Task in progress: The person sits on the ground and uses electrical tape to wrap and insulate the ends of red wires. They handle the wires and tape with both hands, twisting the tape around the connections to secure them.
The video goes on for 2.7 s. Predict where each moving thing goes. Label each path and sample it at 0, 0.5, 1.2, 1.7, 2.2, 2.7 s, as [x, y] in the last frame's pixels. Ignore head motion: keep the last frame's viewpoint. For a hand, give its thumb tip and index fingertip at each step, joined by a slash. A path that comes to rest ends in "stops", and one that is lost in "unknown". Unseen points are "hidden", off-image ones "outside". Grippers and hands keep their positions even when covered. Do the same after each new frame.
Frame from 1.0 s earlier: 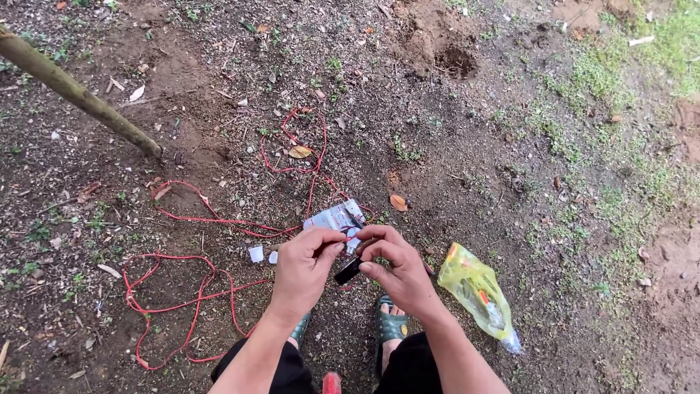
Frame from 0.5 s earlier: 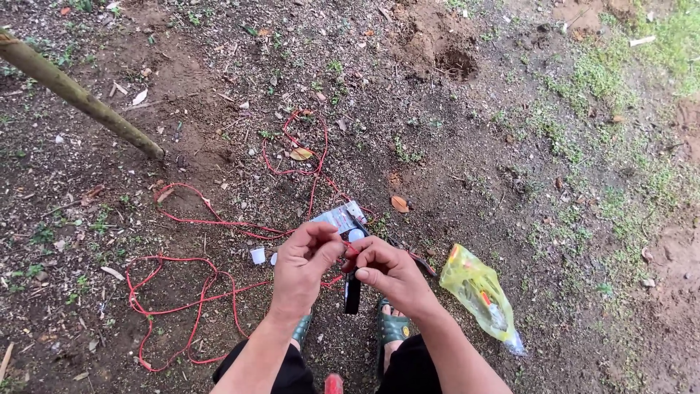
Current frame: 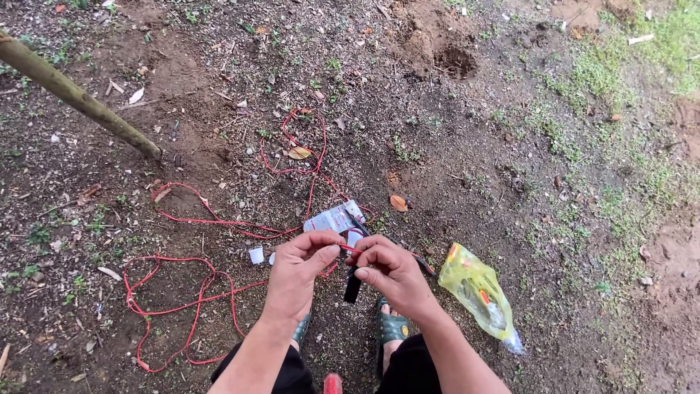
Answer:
black electrical tape roll: [352, 288] [371, 310] [380, 283] [363, 275] [368, 271] [372, 272]
long red wire: [346, 248] [357, 261] [367, 262] [368, 257] stops
left hand: [339, 246]/[340, 239] [353, 261]/[355, 255] [353, 271]/[369, 266] [359, 261]/[378, 251] [364, 264]/[374, 251] [370, 265]/[375, 259]
right hand: [353, 271]/[358, 272] [364, 271]/[369, 275] [381, 266]/[386, 270] [372, 261]/[375, 261] stops

